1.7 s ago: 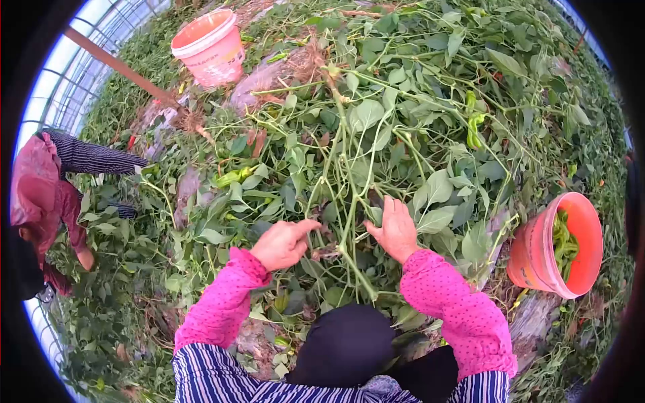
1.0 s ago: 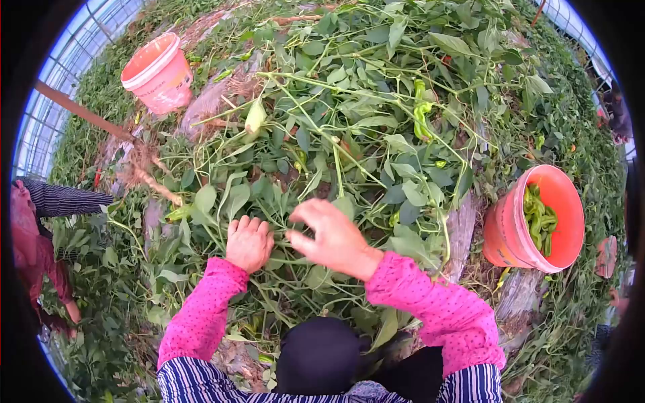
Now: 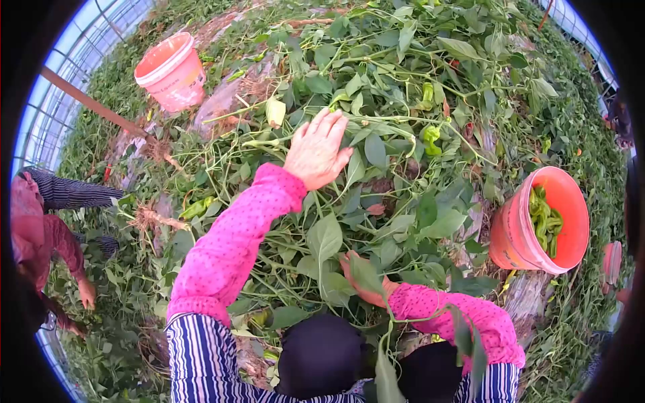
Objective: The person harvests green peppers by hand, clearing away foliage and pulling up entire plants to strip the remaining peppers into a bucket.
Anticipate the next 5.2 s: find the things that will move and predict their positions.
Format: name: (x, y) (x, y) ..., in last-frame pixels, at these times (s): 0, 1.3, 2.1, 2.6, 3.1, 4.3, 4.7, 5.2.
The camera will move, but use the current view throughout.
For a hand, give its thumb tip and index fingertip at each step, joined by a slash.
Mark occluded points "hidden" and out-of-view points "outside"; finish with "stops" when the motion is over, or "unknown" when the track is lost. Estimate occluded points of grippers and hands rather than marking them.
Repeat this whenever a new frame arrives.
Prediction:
pepper plant with long green stems: (353, 212) (285, 221) (299, 268) (320, 271) (339, 269) (305, 365) (305, 365) hidden
uprooted plant with a yellowish pepper: hidden hidden (296, 181) (296, 181) (334, 186) (230, 301) (225, 322) (212, 337)
uprooted pepper plant with thick stalk: hidden hidden hidden hidden hidden (228, 213) (228, 213) (213, 281)
leafy pepper plant with slender branches: hidden hidden hidden hidden hidden (372, 211) (376, 240) (301, 246)
left hand: (346, 151)/(345, 118) (288, 294)/(293, 289) (312, 284)/(320, 265) (297, 277)/(287, 246) (289, 291)/(289, 265) (259, 336)/(254, 337) (251, 350)/(247, 349) (232, 355)/(232, 354)
right hand: (335, 274)/(333, 266) (392, 274)/(380, 262) (329, 290)/(311, 268) (342, 166)/(348, 151) (398, 233)/(401, 229) (373, 320)/(386, 316) (364, 317)/(371, 303) (384, 349)/(389, 329)

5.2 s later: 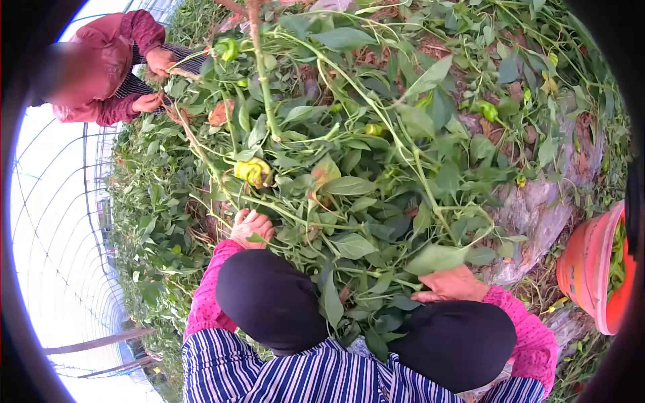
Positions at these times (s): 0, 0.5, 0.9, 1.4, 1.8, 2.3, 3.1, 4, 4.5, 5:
uprooted plant with a yellowish pepper: (257, 204) (242, 222) (202, 269) stops
uprooted pepper plant with thick stalk: (280, 139) (248, 144) (248, 144) (229, 202) (238, 252) (188, 219) stops
leafy pepper plant with slender branches: (388, 126) (369, 111) (327, 92) (260, 105) (181, 210) (216, 146) (223, 197) (176, 209) stops
curved green pepper: hidden hidden hidden hidden (259, 234) (267, 193) hidden (278, 218) (290, 181) (311, 202)
left hand: (268, 230)/(269, 228) (252, 249)/(252, 247) (317, 138)/(321, 121) (278, 205)/(271, 189) (251, 240)/(246, 229) (234, 227)/(239, 213) (260, 245)/(261, 237) (260, 250)/(262, 242) (258, 246)/(257, 236) (266, 244)/(265, 222)
right hand: (421, 292)/(437, 273) (394, 228)/(395, 221) (415, 270)/(414, 264) (425, 260)/(409, 246) (373, 231)/(355, 213) (381, 249)/(370, 236) (390, 251)/(376, 240) (270, 198)/(267, 194) (269, 218)/(268, 214) (282, 223)/(274, 215)

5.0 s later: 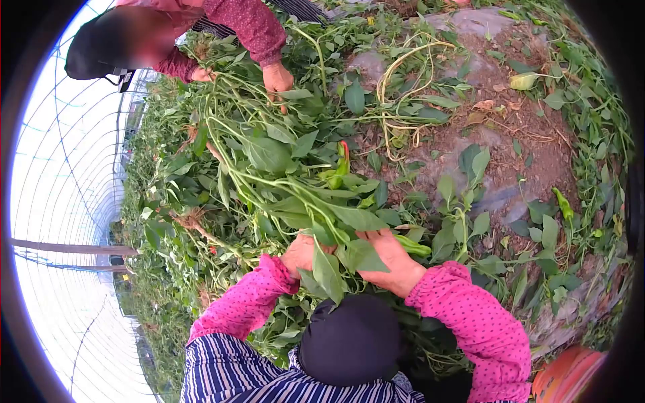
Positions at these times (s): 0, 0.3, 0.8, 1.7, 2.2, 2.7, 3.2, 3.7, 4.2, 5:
curved green pepper: (411, 245) (412, 262) (391, 188) (391, 239) (398, 238) (387, 218) (439, 243) (494, 270) (540, 332) hidden
small green pepper: hidden hidden (325, 196) (366, 211) (375, 210) (353, 186) (426, 223) (497, 263) (547, 295) hidden
leafy pepper sprig: hidden hidden hidden hidden (319, 217) (314, 215) (335, 192) (535, 139) hidden hidden
left hand: (337, 262)/(345, 236) (329, 270)/(334, 247) (297, 252)/(301, 251) (290, 215)/(293, 204) (293, 198)/(297, 186) (317, 239)/(323, 224) (321, 199)/(320, 184) (474, 253)/(530, 243) (496, 360)/(487, 353) (443, 276)/(461, 249)
right hand: (371, 253)/(364, 239) (365, 275)/(361, 270) (336, 195)/(336, 194) (339, 246)/(337, 240) (352, 236)/(344, 217) (326, 218)/(331, 206) (355, 197)/(359, 196) (479, 231)/(473, 222) (516, 317)/(522, 313) (599, 280)/(602, 277)

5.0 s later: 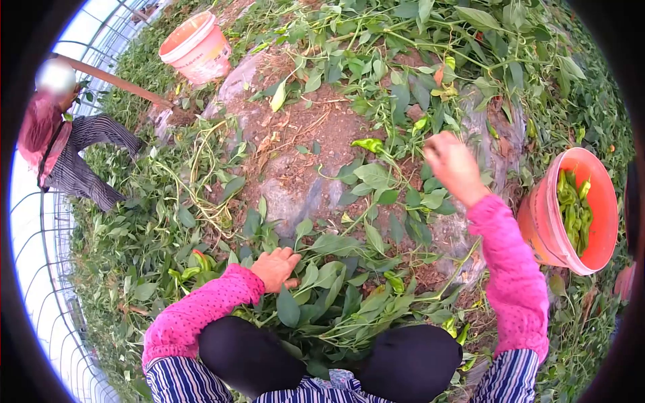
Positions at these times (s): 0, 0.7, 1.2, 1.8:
pointed light green pepper: (369, 145) (421, 154) (441, 166) (398, 208)
left hand: (294, 284)/(295, 257) (386, 202)/(393, 182) (451, 204)/(452, 193) (405, 223)/(402, 236)
right hand: (433, 151)/(436, 145) (442, 206)/(427, 199) (441, 242)/(428, 227) (406, 243)/(407, 242)

